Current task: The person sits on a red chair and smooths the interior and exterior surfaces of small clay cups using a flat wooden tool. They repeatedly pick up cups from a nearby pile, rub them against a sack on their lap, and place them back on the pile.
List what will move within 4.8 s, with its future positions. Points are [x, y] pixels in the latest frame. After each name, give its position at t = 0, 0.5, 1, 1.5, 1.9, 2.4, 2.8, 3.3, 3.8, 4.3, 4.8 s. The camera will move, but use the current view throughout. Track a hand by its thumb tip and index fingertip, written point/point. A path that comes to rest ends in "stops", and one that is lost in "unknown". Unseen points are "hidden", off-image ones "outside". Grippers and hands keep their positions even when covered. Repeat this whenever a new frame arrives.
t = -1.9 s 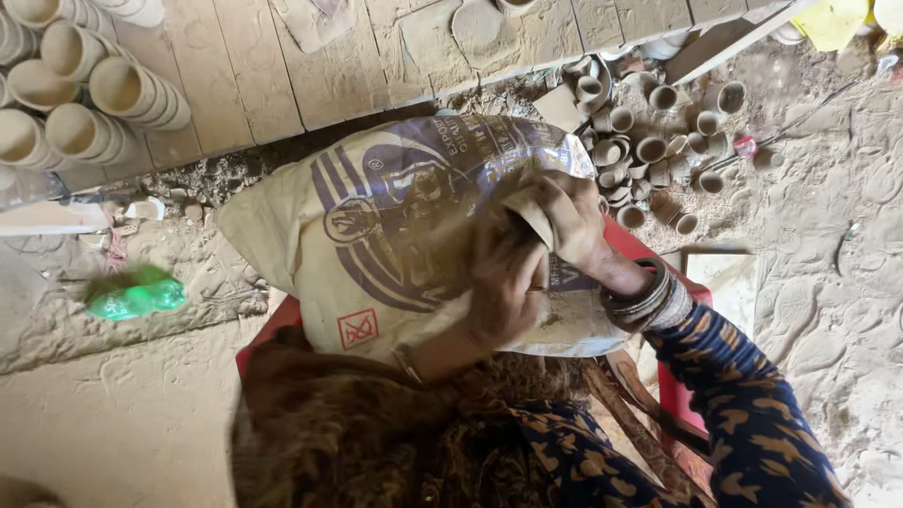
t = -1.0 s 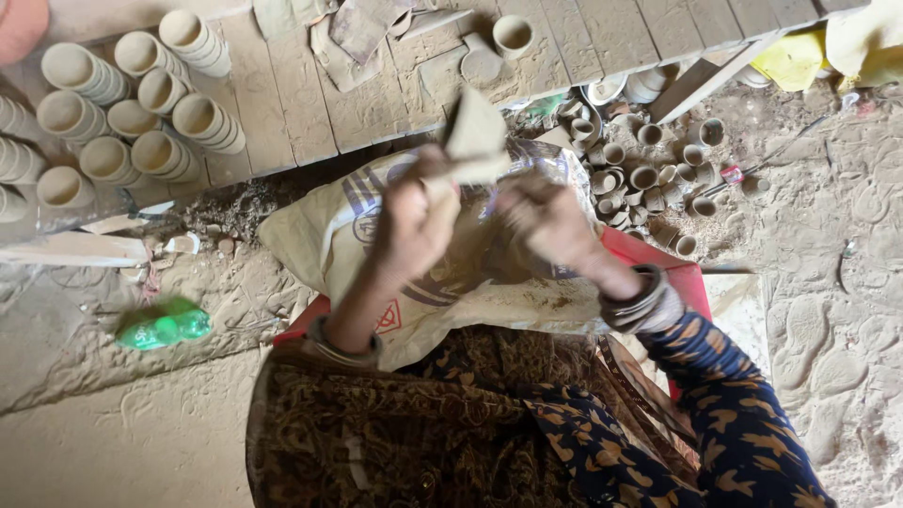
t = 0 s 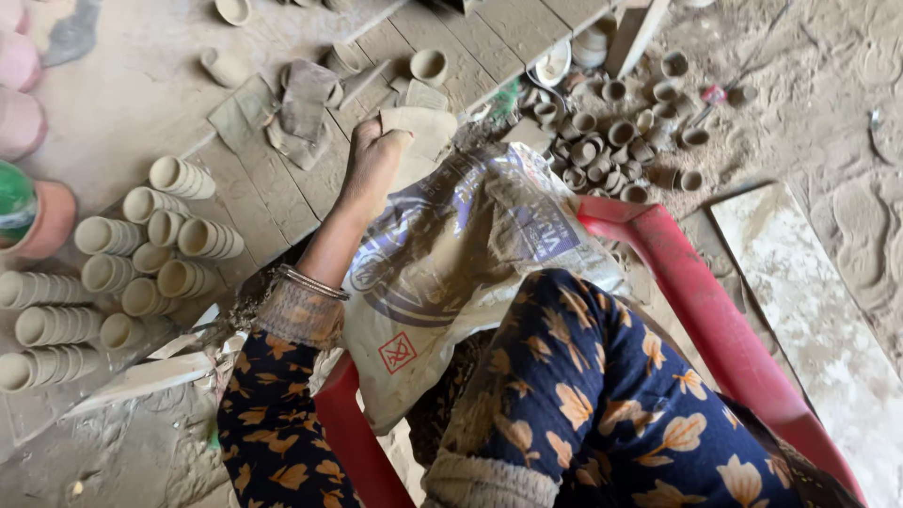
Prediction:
small clay cup: hidden hidden [390, 208] [357, 243] [370, 250] [365, 240] [442, 169] [395, 204] [359, 230] stops
flat beige sanding piece: [419, 141] [405, 175] [394, 240] [370, 273] [384, 277] [379, 266] [459, 199] [382, 253] [378, 254] [376, 258] [384, 257]
left hand: [408, 137]/[429, 124] [396, 171]/[415, 162] [376, 233]/[384, 225] [355, 270]/[361, 265] [375, 280]/[380, 271] [373, 271]/[380, 259] [472, 203]/[464, 188] [372, 245]/[376, 239] [366, 248]/[372, 245] [364, 251]/[372, 247] [371, 248]/[376, 244]
right hand: [563, 227]/[548, 222] [571, 217]/[560, 197] [559, 199]/[556, 183] [543, 197]/[539, 181] [507, 198]/[505, 181] [522, 196]/[520, 182] [505, 207]/[502, 193] [458, 158]/[450, 135] [485, 153]/[497, 124] [573, 240]/[601, 246] [470, 180]/[490, 182]

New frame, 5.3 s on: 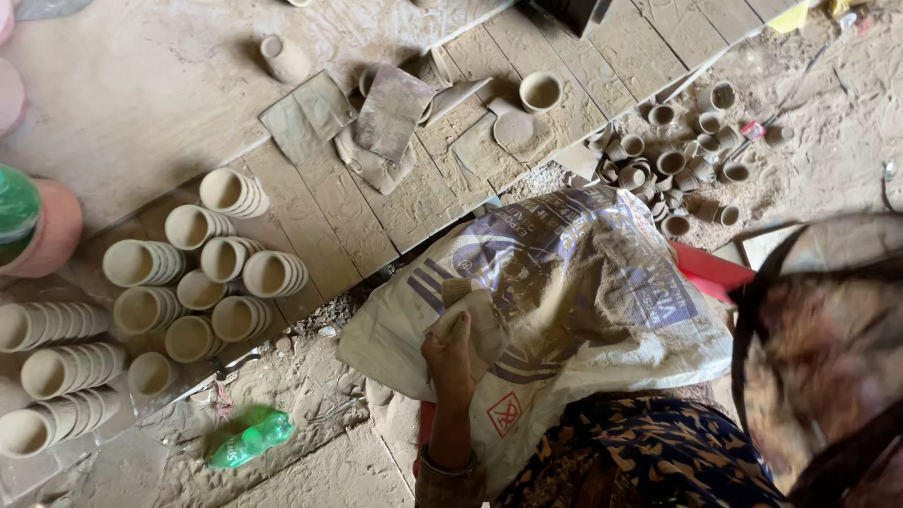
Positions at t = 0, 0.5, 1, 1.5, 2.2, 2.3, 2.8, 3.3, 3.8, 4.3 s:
small clay cup: [459, 292] [453, 290] [510, 280] [622, 281] [674, 190] [676, 188] [687, 184] [655, 244] [637, 256] [620, 292]
flat beige sanding piece: [474, 326] [470, 326] [510, 320] [646, 339] [599, 368] [590, 365] [708, 426] [608, 241] [634, 283] hidden
left hand: [465, 317]/[465, 308] [459, 313]/[462, 304] [504, 321]/[508, 306] [643, 340]/[667, 329] [588, 361]/[588, 339] [586, 360]/[577, 350] [688, 421]/[700, 418] [636, 265]/[656, 258] [625, 270]/[619, 270] [648, 292]/[658, 281]
right hand: [562, 253]/[558, 240] [642, 304]/[621, 280] [646, 278]/[617, 269] [644, 250]/[599, 260] [711, 163]/[654, 169] [717, 160]/[653, 172] [728, 156]/[664, 174] [665, 208]/[622, 227] [640, 251]/[643, 234] [621, 262]/[603, 251]

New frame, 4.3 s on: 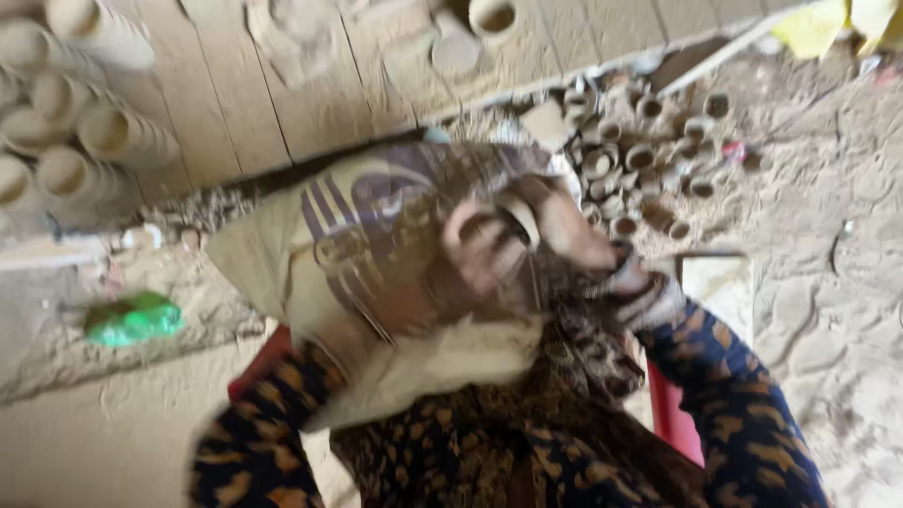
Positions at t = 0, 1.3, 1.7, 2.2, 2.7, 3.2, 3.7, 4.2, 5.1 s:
small clay cup: [514, 223] [509, 178] [511, 175] [517, 191] [585, 162] [559, 188] [534, 214] [509, 239] [495, 226]
flat beige sanding piece: hidden [511, 224] [514, 199] [465, 166] [410, 169] [539, 207] [492, 162] [496, 167] [487, 248]
left hand: [527, 221]/[533, 208] [519, 192]/[527, 178] [525, 181]/[526, 168] [485, 172]/[487, 148] [416, 190]/[408, 145] [542, 245]/[563, 207] [485, 160]/[494, 131] [478, 141]/[500, 124] [477, 176]/[508, 169]
right hand: [516, 189]/[503, 177] [509, 158]/[513, 137] [531, 148]/[511, 139] [508, 169]/[504, 156] [608, 140]/[559, 155] [562, 194]/[519, 219] [508, 212]/[511, 194] [496, 226]/[495, 215] [501, 221]/[498, 200]

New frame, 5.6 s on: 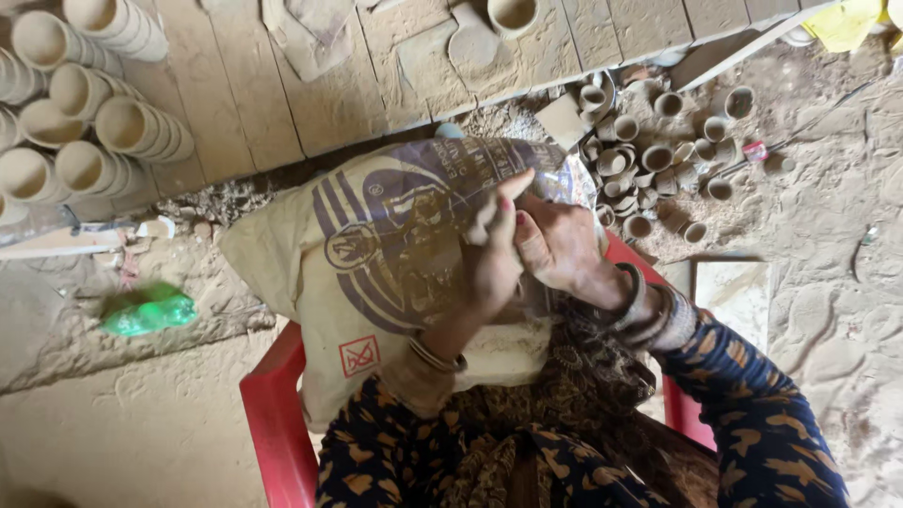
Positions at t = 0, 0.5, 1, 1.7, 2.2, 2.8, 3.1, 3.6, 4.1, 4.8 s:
small clay cup: [517, 224] [529, 221] [542, 216] [541, 219] [558, 192] [554, 199] [519, 207] [524, 218] [512, 193] [552, 208]
flat beige sanding piece: [486, 239] [473, 229] [460, 219] [484, 217] [496, 188] [531, 220] [507, 225] [485, 210] [513, 218] [547, 240]
left hand: [498, 177]/[519, 152] [538, 219]/[551, 185] [438, 178]/[465, 167] [552, 232]/[556, 216] [488, 203]/[489, 170] [540, 244]/[552, 240] [528, 232]/[536, 226] [527, 222]/[525, 232] [537, 215]/[535, 212] [553, 263]/[560, 251]
right hand: [517, 222]/[519, 222] [517, 236]/[514, 232] [572, 176]/[528, 179] [534, 200]/[532, 182] [564, 218]/[553, 178] [567, 189]/[547, 173] [541, 178]/[522, 182] [528, 197]/[519, 179] [531, 173]/[513, 178] [546, 209]/[561, 181]

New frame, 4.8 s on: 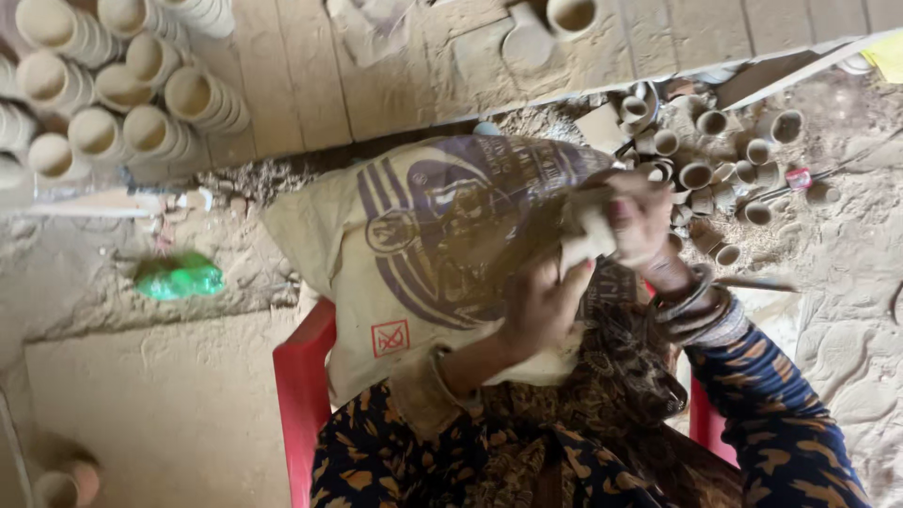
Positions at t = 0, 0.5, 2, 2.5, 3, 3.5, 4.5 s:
small clay cup: [593, 214] [578, 225] [540, 192] [620, 207] [590, 220] [610, 223] [627, 216]
flat beige sanding piece: [581, 247] [580, 262] [459, 180] [473, 203] [556, 195] [595, 211] [492, 197]
left hand: [585, 270]/[593, 259] [590, 265]/[593, 239] [460, 182]/[484, 147] [451, 208]/[463, 183] [555, 213]/[541, 164] [610, 218]/[607, 166] [502, 216]/[499, 185]
right hand: [586, 215]/[605, 188] [565, 226]/[575, 184] [556, 219]/[553, 178] [647, 182]/[583, 194] [624, 165]/[570, 175] [583, 196]/[568, 168] [657, 170]/[602, 190]

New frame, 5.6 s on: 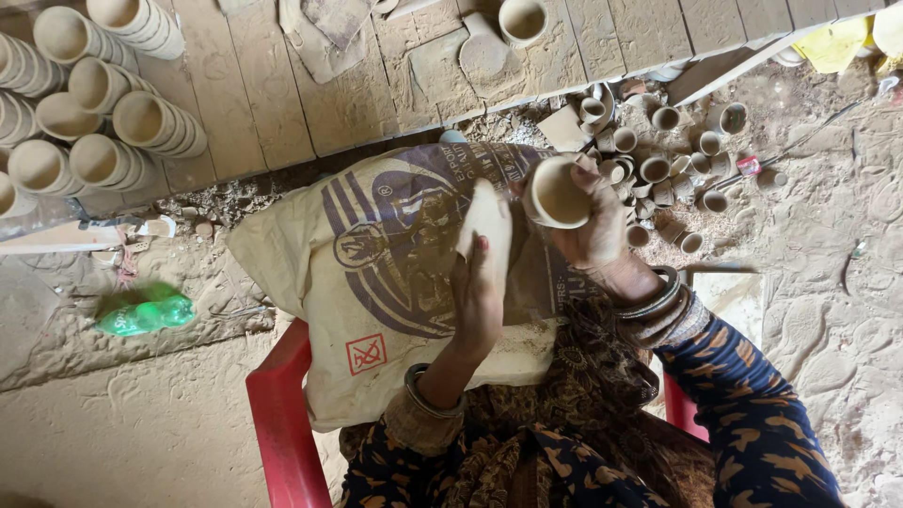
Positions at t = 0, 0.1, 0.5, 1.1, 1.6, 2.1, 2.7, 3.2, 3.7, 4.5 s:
small clay cup: [560, 192] [532, 211] [526, 220] [537, 221] [544, 202] [539, 201] [539, 200] [516, 217] [221, 153] [126, 111]
flat beige sanding piece: [487, 226] [506, 257] [474, 222] [516, 239] [534, 209] [511, 201] [514, 232] [312, 206] [336, 227] hidden
left hand: [488, 239]/[494, 209] [494, 248]/[505, 220] [480, 247]/[483, 208] [526, 265]/[508, 214] [528, 224]/[527, 185] [515, 214]/[510, 174] [512, 251]/[508, 202] [322, 223]/[315, 186] [345, 244]/[332, 220] [353, 251]/[348, 240]
right hand: [573, 178]/[544, 173] [544, 194]/[533, 176] [522, 220]/[519, 192] [517, 228]/[516, 193] [535, 203]/[544, 168] [528, 212]/[540, 171] [531, 213]/[523, 183] [534, 201]/[522, 192] [231, 141]/[229, 130] [124, 121]/[116, 122]

